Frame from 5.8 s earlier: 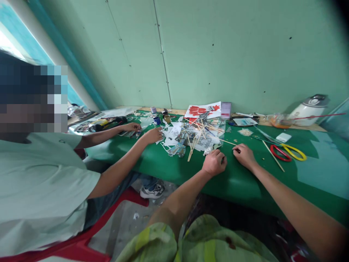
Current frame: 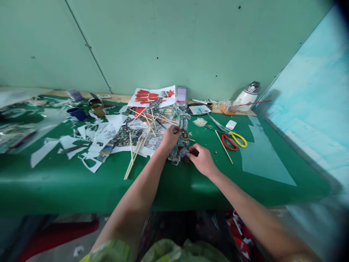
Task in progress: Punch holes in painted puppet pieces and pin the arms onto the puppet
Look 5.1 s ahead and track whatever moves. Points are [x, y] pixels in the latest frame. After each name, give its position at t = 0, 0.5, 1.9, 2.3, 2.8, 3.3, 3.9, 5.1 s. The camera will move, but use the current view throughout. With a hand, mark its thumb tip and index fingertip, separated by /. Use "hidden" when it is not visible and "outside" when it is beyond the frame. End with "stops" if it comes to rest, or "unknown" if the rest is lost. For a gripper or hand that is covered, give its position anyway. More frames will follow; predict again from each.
blue painted puppet body: [181, 144] [182, 141] [189, 141] [191, 143] [187, 146] [192, 143] [187, 144] [187, 138]
small blue and brown puppet piece: [193, 152] [199, 130] [202, 130] [203, 131] [197, 134] [200, 134] [201, 131] [199, 134]
left hand: [182, 133]/[180, 130] [182, 134]/[181, 131] [190, 136]/[187, 132] [193, 135]/[191, 133] [193, 126]/[190, 129] [196, 123]/[192, 126] [193, 124]/[191, 125] [189, 130]/[188, 132]
right hand: [187, 153]/[189, 152] [201, 126]/[203, 128] [203, 120]/[198, 126] [202, 121]/[202, 126] [197, 125]/[196, 129] [198, 127]/[198, 129] [207, 121]/[207, 122] [102, 160]/[107, 142]

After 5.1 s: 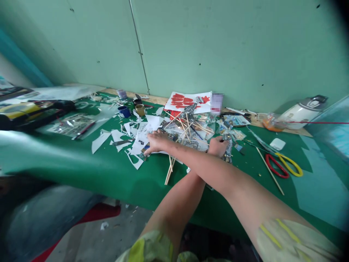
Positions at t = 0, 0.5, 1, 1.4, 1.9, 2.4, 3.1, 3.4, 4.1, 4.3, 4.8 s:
blue painted puppet body: [226, 149] [226, 149] [223, 163] [221, 159] [225, 157] [231, 155] [230, 159] [230, 159] [231, 158] [230, 155] [234, 154]
blue and gold puppet sleeve piece: [145, 151] [147, 147] [207, 120] [244, 157] [241, 163] stops
long dark puppet arm piece: [121, 143] [121, 143] [121, 143] [121, 143] [121, 143] [121, 143] [122, 145] [122, 140] [119, 122] [181, 108] [233, 127]
left hand: [229, 142]/[228, 143] [229, 142]/[228, 144] [225, 134]/[223, 133] [227, 140]/[226, 138] [233, 138]/[230, 137] [226, 135]/[222, 128] [123, 146]/[122, 145] [127, 136]/[123, 135] [121, 124]/[120, 123] [180, 117]/[181, 117] [235, 134]/[230, 133]
right hand: [144, 156]/[148, 139] [150, 145]/[145, 139] [211, 123]/[208, 115] [249, 154]/[248, 148] [236, 135]/[237, 137] [235, 138]/[235, 137] [233, 142]/[234, 141] [234, 142]/[234, 142] [234, 140]/[236, 141] [235, 138]/[236, 138] [237, 136]/[238, 136]

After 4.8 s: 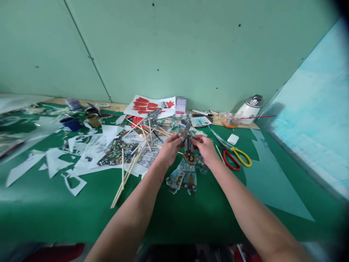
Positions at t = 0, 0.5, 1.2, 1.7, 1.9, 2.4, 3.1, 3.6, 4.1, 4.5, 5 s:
blue painted puppet body: [188, 159] [184, 164] [185, 161] [185, 161] [185, 161] [185, 161] [184, 163] stops
long dark puppet arm piece: [185, 132] [186, 135] [200, 136] [199, 145] [192, 138] [193, 138] [193, 144] [196, 149] [196, 149] [196, 149] [195, 153]
left hand: [185, 138]/[183, 138] [187, 141]/[184, 142] [186, 146]/[187, 139] [186, 143]/[177, 136] [187, 143]/[181, 138] [187, 144]/[183, 138] [190, 144]/[186, 139] [187, 142]/[182, 139] [187, 142]/[182, 139] [188, 143]/[184, 140] [190, 143]/[186, 141]
right hand: [190, 140]/[193, 140] [200, 133]/[201, 132] [204, 132]/[210, 136] [197, 138]/[197, 137] [196, 141]/[196, 139] [195, 143]/[198, 137] [193, 145]/[197, 133] [200, 135]/[199, 142] [195, 139]/[199, 147] [194, 142]/[195, 148] [193, 145]/[194, 149]

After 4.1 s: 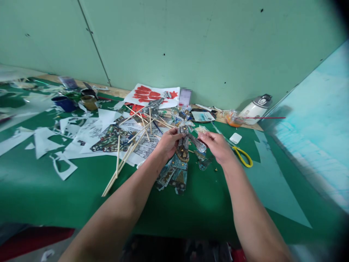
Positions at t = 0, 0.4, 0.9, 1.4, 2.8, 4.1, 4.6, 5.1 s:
blue painted puppet body: [182, 156] [181, 156] [183, 157] [181, 157] [178, 156] [182, 158] [176, 158] [174, 154]
long dark puppet arm piece: [198, 143] [198, 143] [196, 147] [196, 147] [201, 144] [199, 147] [212, 176] [221, 162]
left hand: [188, 135]/[184, 132] [190, 136]/[186, 133] [192, 136]/[187, 134] [192, 135]/[186, 134] [183, 137]/[180, 133] [187, 138]/[181, 132] [178, 131]/[174, 122] [192, 144]/[194, 144]
right hand: [198, 133]/[200, 142] [196, 136]/[196, 142] [194, 139]/[195, 143] [195, 139]/[195, 143] [200, 136]/[200, 139] [198, 139]/[198, 142] [207, 163]/[209, 166] [221, 154]/[221, 157]

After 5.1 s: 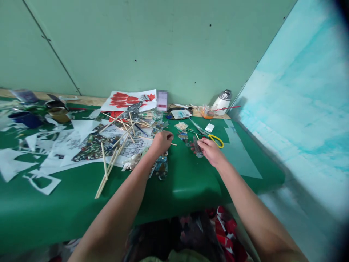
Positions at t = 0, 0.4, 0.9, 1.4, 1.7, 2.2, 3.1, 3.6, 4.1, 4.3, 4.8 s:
long dark puppet arm piece: [197, 148] [185, 152] [190, 145] [190, 146] [190, 144] [191, 144] [191, 143] [189, 144] [179, 158] stops
left hand: [173, 139]/[175, 138] [187, 147]/[186, 148] [186, 150]/[185, 152] [185, 155]/[185, 151] [181, 155]/[183, 155] [182, 153]/[182, 154] [183, 153]/[183, 154] [183, 144]/[184, 148] [166, 178]/[167, 181] [171, 181]/[171, 185] [171, 181]/[170, 187]
right hand: [196, 141]/[197, 144] [186, 145]/[186, 149] [212, 135]/[210, 137] [203, 131]/[201, 132] [198, 131]/[198, 133] [207, 129]/[205, 131] [201, 135]/[200, 135] [192, 147]/[191, 150] [181, 159]/[183, 164] [185, 156]/[187, 164] [186, 154]/[188, 161]

